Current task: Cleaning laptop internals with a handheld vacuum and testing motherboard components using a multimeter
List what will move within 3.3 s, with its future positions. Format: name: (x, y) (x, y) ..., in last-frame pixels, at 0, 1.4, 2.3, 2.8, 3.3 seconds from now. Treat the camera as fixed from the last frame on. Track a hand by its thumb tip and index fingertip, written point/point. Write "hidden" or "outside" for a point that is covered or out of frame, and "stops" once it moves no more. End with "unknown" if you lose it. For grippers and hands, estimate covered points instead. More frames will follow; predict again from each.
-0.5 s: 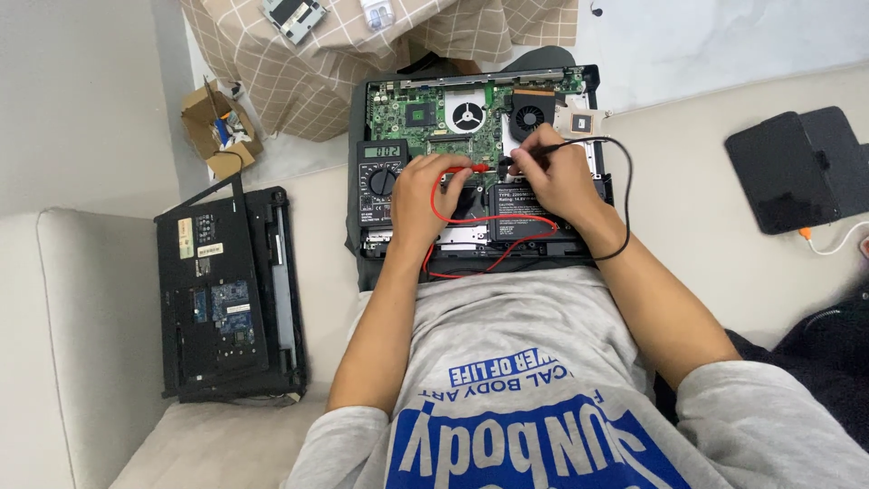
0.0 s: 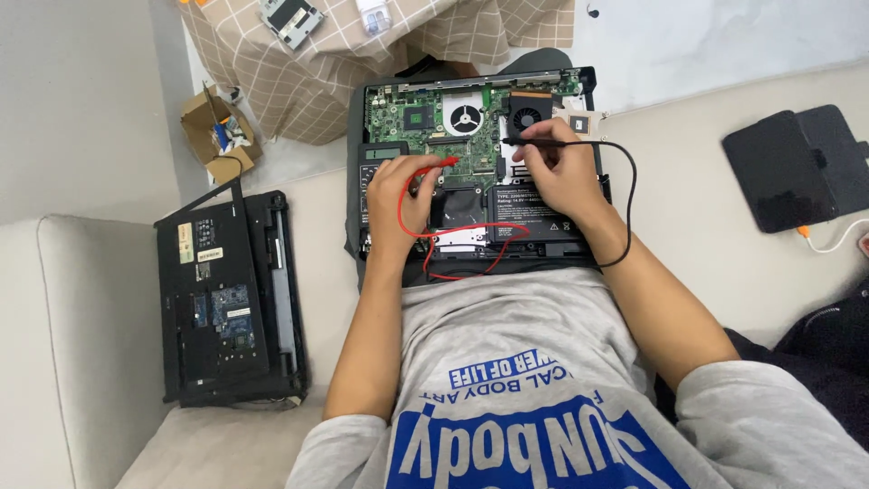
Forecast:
red multimeter probe: (443, 163) (467, 150) (469, 153) (469, 152) (463, 158)
black multimeter probe: (532, 141) (526, 144) (524, 144) (525, 144) (518, 151)
left hand: (439, 169)/(443, 163) (464, 156)/(472, 149) (465, 161)/(475, 153) (465, 162)/(475, 155) (454, 171)/(464, 159)
right hand: (527, 147)/(523, 136) (520, 148)/(515, 139) (519, 148)/(513, 140) (517, 150)/(512, 143) (514, 154)/(513, 151)

